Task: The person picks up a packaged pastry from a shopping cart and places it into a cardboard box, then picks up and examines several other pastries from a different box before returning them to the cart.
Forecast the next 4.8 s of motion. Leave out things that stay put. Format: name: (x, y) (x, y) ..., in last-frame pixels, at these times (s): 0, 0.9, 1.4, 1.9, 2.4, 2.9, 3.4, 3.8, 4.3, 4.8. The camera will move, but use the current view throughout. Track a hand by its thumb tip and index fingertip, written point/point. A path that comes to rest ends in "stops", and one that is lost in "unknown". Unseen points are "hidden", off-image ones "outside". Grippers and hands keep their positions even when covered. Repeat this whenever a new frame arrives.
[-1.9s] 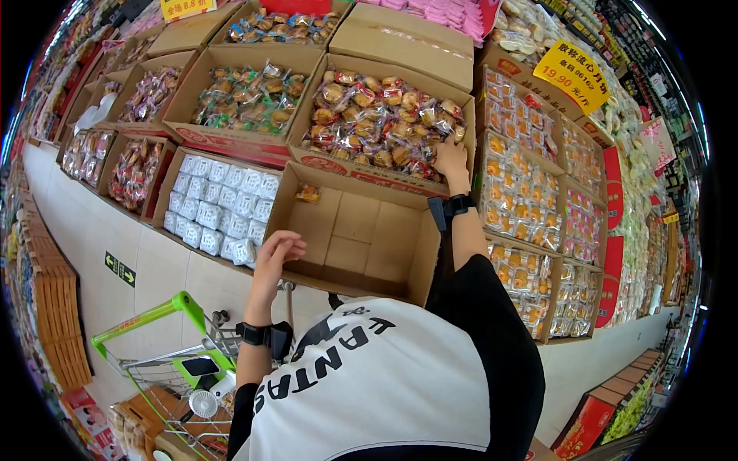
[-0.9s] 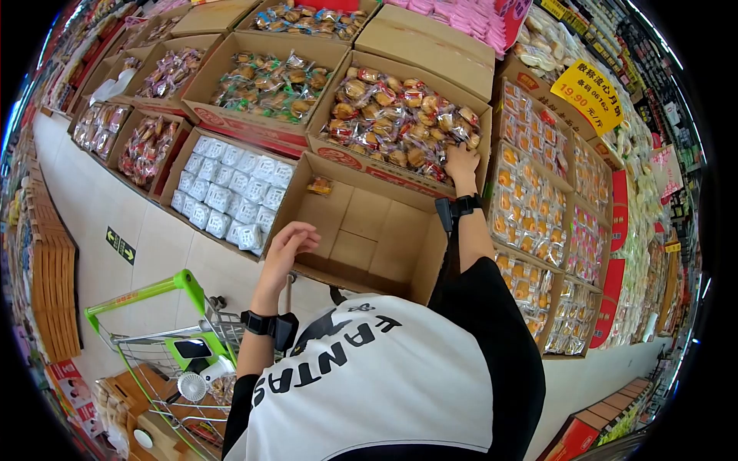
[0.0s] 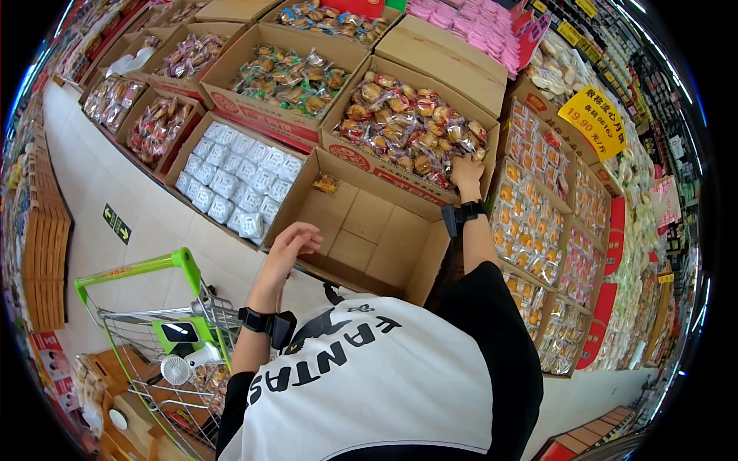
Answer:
mooncake in clear and red wrapper: hidden (432, 139) (312, 210) (267, 301) (215, 354) (193, 376) (190, 397) (196, 408) (226, 411) (227, 413)
mooncake in clear and red wrapper: hidden (455, 145) (332, 192) (281, 277) (249, 309) (223, 337) (207, 355) (210, 360) (221, 360) (242, 392)
left hand: (307, 231)/(316, 229) (301, 235)/(310, 232) (270, 248)/(284, 233) (245, 296)/(249, 281) (214, 360)/(193, 344) (196, 385)/(168, 369) (197, 403)/(162, 390) (206, 413)/(170, 398) (230, 415)/(198, 394) (226, 408)/(195, 392)
right hand: (457, 170)/(458, 162) (437, 145)/(446, 133) (326, 206)/(321, 183) (283, 294)/(260, 275) (260, 331)/(234, 281) (232, 355)/(207, 314) (214, 362)/(192, 335) (216, 366)/(188, 328) (222, 365)/(205, 343) (226, 387)/(218, 376)

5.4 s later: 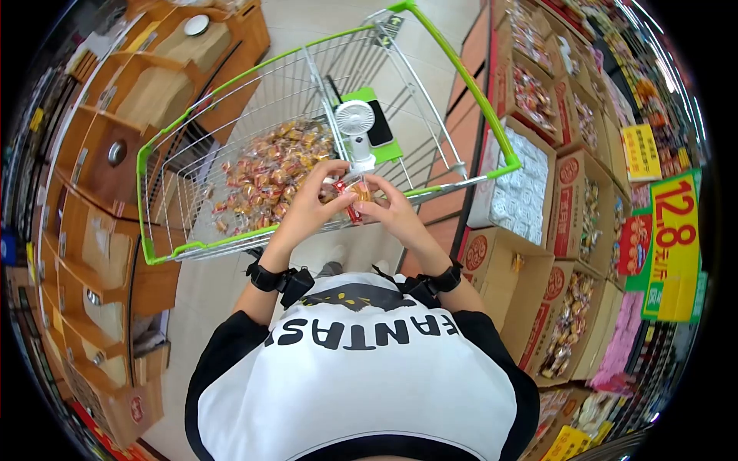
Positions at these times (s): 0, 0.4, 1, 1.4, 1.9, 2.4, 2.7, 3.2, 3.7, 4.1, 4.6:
mooncake in clear and red wrapper: (338, 191) (290, 204) hidden hidden hidden hidden hidden hidden hidden hidden hidden
mooncake in clear and red wrapper: (361, 198) (303, 194) hidden hidden hidden hidden hidden hidden hidden hidden hidden
left hand: (352, 194)/(346, 163) (288, 202)/(282, 190) (220, 169)/(209, 162) (274, 200)/(280, 193) (337, 200)/(343, 197) (408, 198)/(415, 198) (449, 215)/(455, 218) (503, 246)/(507, 252) (541, 262)/(542, 268) (558, 276)/(558, 282) (556, 279)/(555, 284)
right hand: (358, 203)/(359, 176) (307, 185)/(310, 180) (265, 172)/(269, 145) (312, 203)/(307, 192) (375, 211)/(368, 200) (438, 232)/(434, 219) (477, 258)/(477, 245) (520, 329)/(521, 321) (557, 375)/(555, 373) (569, 363)/(565, 362) (573, 345)/(578, 349)

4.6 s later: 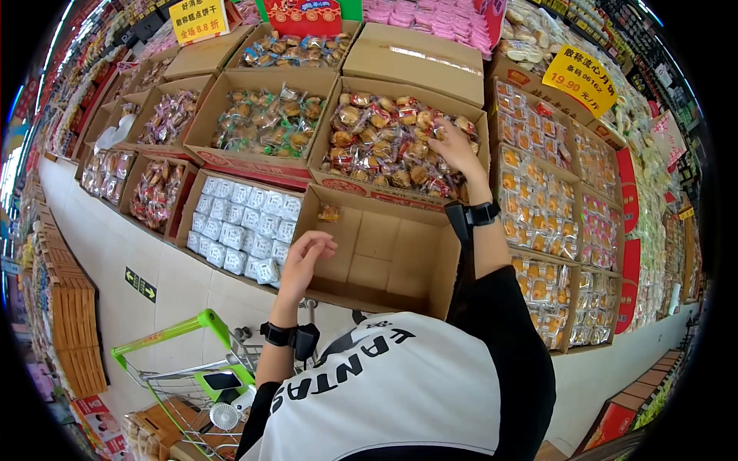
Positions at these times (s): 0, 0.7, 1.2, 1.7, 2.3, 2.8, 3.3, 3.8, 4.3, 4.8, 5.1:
mooncake in clear and red wrapper: hidden hidden hidden (404, 113) (381, 115) (282, 269) (262, 331) (257, 392) (251, 414) (254, 424) (260, 424)
mooncake in clear and red wrapper: hidden hidden hidden hidden (399, 118) (297, 267) (287, 317) (282, 374) (284, 399) (281, 408) (283, 415)
left hand: (321, 240)/(330, 236) (325, 237)/(332, 232) (326, 238)/(332, 233) (328, 247)/(332, 237) (307, 258)/(312, 247) (301, 286)/(273, 265) (257, 336)/(262, 322) (256, 396)/(251, 383) (262, 417)/(246, 406) (260, 429)/(248, 418) (250, 430)/(251, 418)
right hand: (430, 137)/(437, 118) (403, 122)/(410, 101) (412, 121)/(410, 105) (409, 117)/(408, 106) (375, 130)/(380, 100) (294, 282)/(271, 256) (294, 328)/(257, 300) (290, 382)/(259, 354) (288, 402)/(266, 391) (284, 407)/(280, 409) (286, 416)/(276, 413)

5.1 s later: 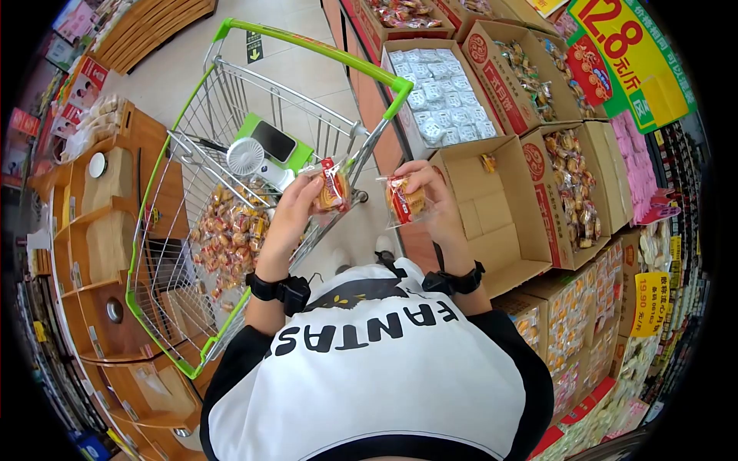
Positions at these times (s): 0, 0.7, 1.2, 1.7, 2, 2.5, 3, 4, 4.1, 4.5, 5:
mooncake in clear and red wrapper: (330, 187) (316, 187) (330, 196) (298, 246) (260, 276) (244, 306) (214, 292) hidden hidden hidden hidden
mooncake in clear and red wrapper: (406, 198) (385, 195) (379, 206) (315, 244) (269, 265) (248, 289) (217, 279) hidden hidden hidden hidden
left hand: (318, 177)/(326, 173) (308, 173)/(316, 168) (319, 190)/(324, 179) (292, 235)/(294, 223) (229, 268)/(251, 258) (235, 301)/(233, 293) (204, 294)/(199, 295) (254, 254)/(259, 246) (264, 245)/(270, 236) (313, 210)/(323, 204) (377, 191)/(389, 191)
right hand: (401, 203)/(408, 188) (397, 202)/(391, 152) (379, 225)/(382, 170) (323, 255)/(303, 221) (272, 267)/(249, 244) (241, 282)/(231, 270) (213, 277)/(205, 258) (286, 243)/(273, 235) (295, 236)/(282, 227) (356, 210)/(344, 196) (445, 210)/(439, 193)

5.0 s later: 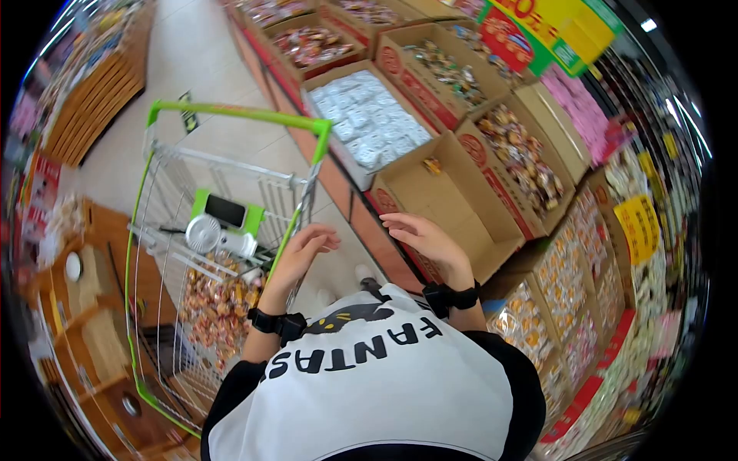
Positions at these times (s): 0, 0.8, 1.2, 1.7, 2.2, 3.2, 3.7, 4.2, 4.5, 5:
mooncake in clear and red wrapper: hidden hidden hidden hidden hidden hidden (492, 123) (475, 110) (429, 137) (394, 133)
mooncake in clear and red wrapper: hidden hidden hidden hidden hidden hidden (504, 119) (491, 99) (444, 112) (439, 128)
left hand: (325, 235)/(336, 231) (379, 195)/(389, 197) (397, 164)/(406, 165) (412, 148)/(420, 150) (413, 144)/(420, 147) (413, 148)/(418, 150) (409, 147)/(414, 150) (424, 148)/(428, 144) (425, 147)/(422, 128) (394, 135)/(389, 125)
right hand: (394, 231)/(384, 217) (538, 218)/(538, 220) (553, 167)/(555, 163) (519, 133)/(522, 124) (497, 122)/(498, 114) (494, 127)/(495, 123) (495, 124)/(500, 121) (488, 116)/(485, 107) (447, 139)/(440, 126) (448, 139)/(451, 133)

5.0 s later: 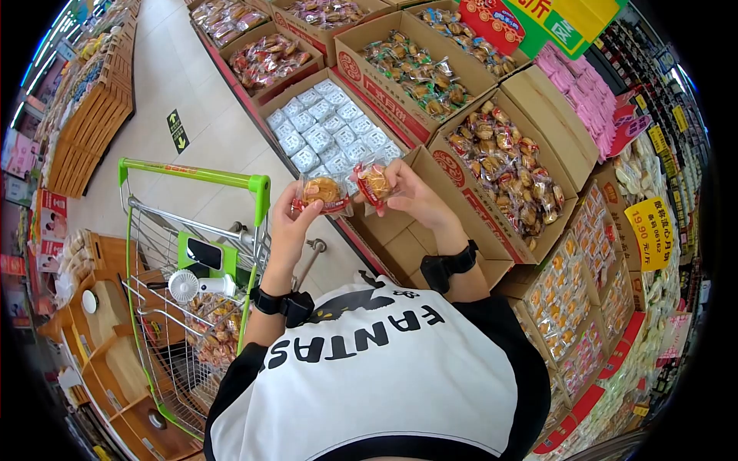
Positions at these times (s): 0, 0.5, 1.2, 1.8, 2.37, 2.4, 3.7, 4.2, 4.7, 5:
mooncake in clear and red wrapper: (322, 194) (321, 191) (311, 191) (317, 205) (267, 261) (262, 267) (220, 380) (222, 389) hidden hidden
mooncake in clear and red wrapper: (374, 183) (385, 177) (357, 215) (330, 221) (279, 279) (274, 285) (223, 375) (222, 383) hidden hidden
left hand: (320, 198)/(317, 183) (313, 193)/(320, 182) (301, 196)/(308, 182) (304, 222)/(305, 196) (282, 299)/(259, 251) (278, 304)/(254, 257) (228, 388)/(217, 375) (214, 392)/(218, 384) (178, 398)/(177, 394) (197, 385)/(193, 378)
right hand: (385, 198)/(392, 184) (391, 190)/(395, 164) (362, 228)/(355, 195) (343, 226)/(351, 204) (289, 284)/(300, 267) (285, 290)/(295, 273) (228, 377)/(219, 356) (221, 382)/(220, 373) (182, 378)/(174, 367) (216, 368)/(213, 365)

